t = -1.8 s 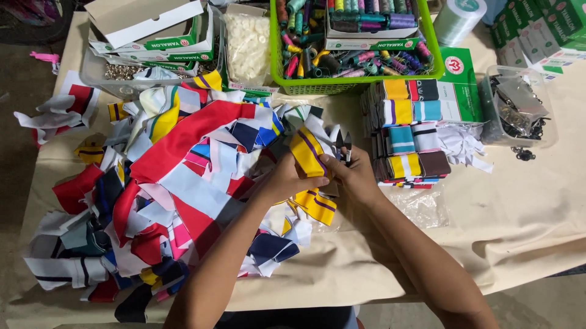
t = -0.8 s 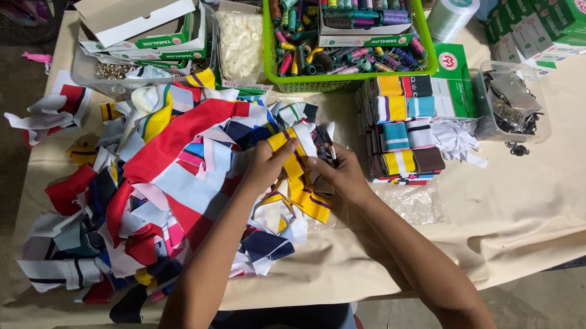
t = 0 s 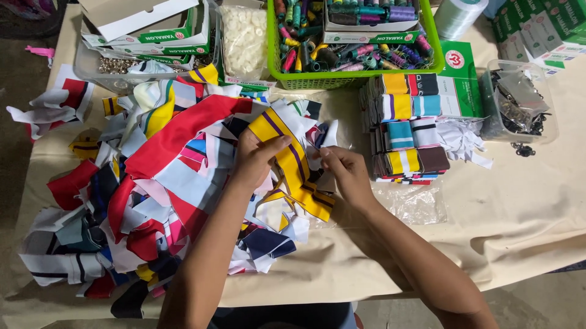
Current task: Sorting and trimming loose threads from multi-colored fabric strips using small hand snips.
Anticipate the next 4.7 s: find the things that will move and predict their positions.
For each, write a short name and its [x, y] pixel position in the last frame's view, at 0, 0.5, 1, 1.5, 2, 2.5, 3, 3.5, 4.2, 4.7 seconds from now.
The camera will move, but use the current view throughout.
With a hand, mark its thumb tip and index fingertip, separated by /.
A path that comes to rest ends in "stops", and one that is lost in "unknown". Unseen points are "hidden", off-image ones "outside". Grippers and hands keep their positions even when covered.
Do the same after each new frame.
yellow fabric strip with purple stripes and white edge: [289, 155] [294, 153] [298, 154] [298, 155] [301, 155] stops
left hand: [292, 138]/[283, 120] [305, 149]/[291, 129] [310, 152]/[298, 133] [310, 150]/[296, 132] [316, 154]/[300, 135] [320, 158]/[303, 139] [317, 161]/[303, 140] [321, 162]/[305, 140] [326, 165]/[310, 142] [335, 165]/[318, 139]

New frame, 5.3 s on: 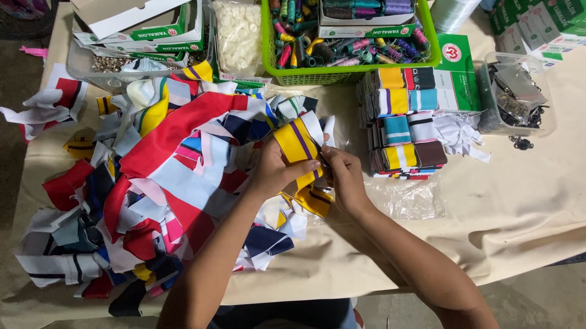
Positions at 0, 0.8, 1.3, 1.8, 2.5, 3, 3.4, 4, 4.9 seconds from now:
yellow fabric strip with purple stripes and white edge: [303, 154] [305, 156] [307, 157] [297, 151] [298, 146] [305, 179] [297, 177] [297, 179] [294, 157]
small black thread snips: [322, 153] [325, 154] [326, 154] [323, 152] [340, 153] [343, 153] [338, 156] [337, 150] [317, 153]
left hand: [323, 167]/[308, 141] [326, 172]/[311, 145] [326, 173]/[312, 146] [314, 166]/[301, 138] [288, 123]/[271, 119] [302, 146]/[310, 196] [305, 151]/[300, 172] [304, 151]/[300, 160] [293, 134]/[288, 130]
right hand: [322, 141]/[318, 166] [324, 142]/[309, 163] [324, 143]/[312, 163] [327, 146]/[317, 165] [307, 157]/[313, 165] [317, 160]/[320, 171] [310, 169]/[316, 186] [315, 157]/[323, 166] [317, 151]/[307, 173]

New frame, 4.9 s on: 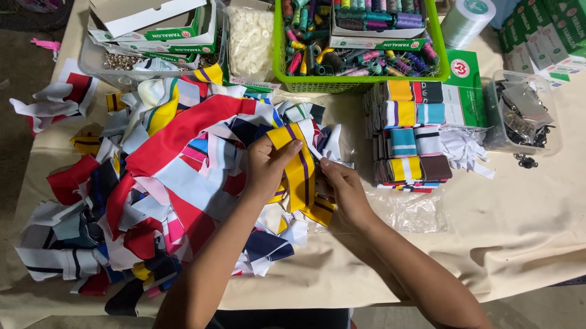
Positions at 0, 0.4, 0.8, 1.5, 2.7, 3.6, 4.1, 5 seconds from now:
yellow fabric strip with purple stripes and white edge: [299, 164] [305, 169] [304, 168] [307, 169] [311, 171] stops
left hand: [300, 142]/[295, 137] [309, 150]/[305, 143] [308, 151]/[304, 143] [314, 155]/[306, 146] [323, 162]/[314, 153] [326, 168]/[319, 159] [328, 171]/[321, 162] [327, 174]/[321, 164]
right hand: [323, 159]/[311, 181] [327, 156]/[319, 181] [328, 158]/[320, 183] [325, 151]/[314, 178] [329, 153]/[315, 177] [332, 152]/[317, 174] [334, 154]/[326, 178] [333, 156]/[330, 180]

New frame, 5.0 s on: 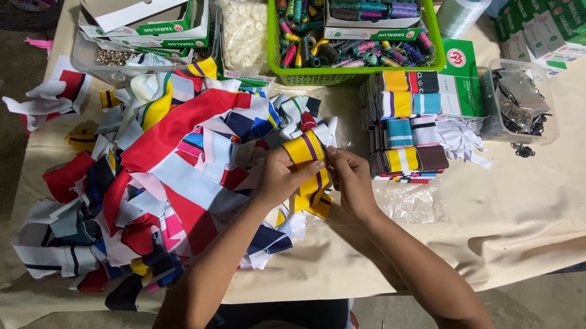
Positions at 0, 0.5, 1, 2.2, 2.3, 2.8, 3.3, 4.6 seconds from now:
yellow fabric strip with purple stripes and white edge: [309, 164] [304, 160] [297, 156] [300, 159] [296, 157] [305, 158] [312, 160] [294, 161]
small black thread snips: [329, 156] [344, 144] [340, 157] [339, 148] [339, 148] [347, 147] [357, 154] [330, 140]
left hand: [324, 164]/[318, 155] [318, 167]/[315, 154] [279, 126]/[279, 122] [279, 128]/[287, 132] [269, 121]/[280, 122] [310, 147]/[317, 153] [295, 147]/[299, 152] [276, 126]/[277, 124]
right hand: [330, 147]/[327, 171] [328, 149]/[323, 138] [321, 179]/[325, 180] [314, 150]/[326, 165] [317, 149]/[324, 162] [335, 146]/[342, 124] [328, 150]/[328, 153] [337, 137]/[321, 162]

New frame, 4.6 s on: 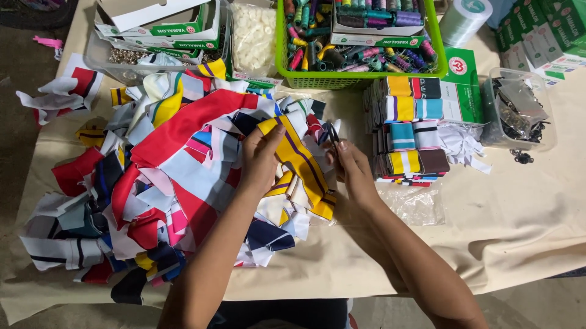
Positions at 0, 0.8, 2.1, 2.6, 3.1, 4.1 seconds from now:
yellow fabric strip with purple stripes and white edge: [299, 160] [302, 157] [308, 158] stops
small black thread snips: [334, 140] [320, 153] [328, 157] [330, 158] [332, 159] [333, 162]
left hand: [282, 125]/[283, 124] [302, 146]/[295, 133] [317, 160]/[310, 141] [321, 164]/[314, 143] stops
right hand: [341, 136]/[325, 161] [326, 150]/[324, 176] [328, 151]/[332, 177] [329, 147]/[334, 176] [331, 147]/[337, 175] [332, 150]/[331, 172]

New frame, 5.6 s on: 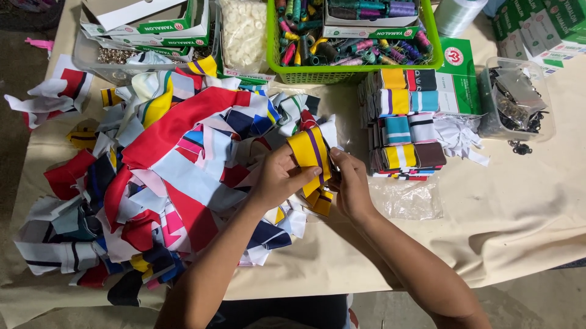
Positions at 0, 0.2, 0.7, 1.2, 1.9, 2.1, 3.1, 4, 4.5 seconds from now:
yellow fabric strip with purple stripes and white edge: [312, 160] [312, 160] [314, 161] [312, 160] [296, 152] [305, 159] [312, 161] [279, 163] [254, 157]
small black thread snips: [332, 158] [332, 158] [334, 158] [333, 158] [337, 143] [346, 142] [337, 147] [330, 150] [349, 149]
left hand: [320, 173]/[318, 150] [319, 173]/[317, 150] [323, 173]/[321, 152] [320, 172]/[317, 150] [303, 153]/[294, 132] [315, 174]/[311, 149] [303, 150]/[303, 173] [257, 122]/[257, 130] [194, 107]/[205, 115]
right hand: [330, 143]/[316, 161] [330, 145]/[314, 162] [332, 141]/[322, 161] [330, 142]/[323, 167] [343, 143]/[329, 157] [331, 138]/[326, 134] [311, 159]/[319, 165] [310, 165]/[311, 167] [335, 143]/[337, 137]

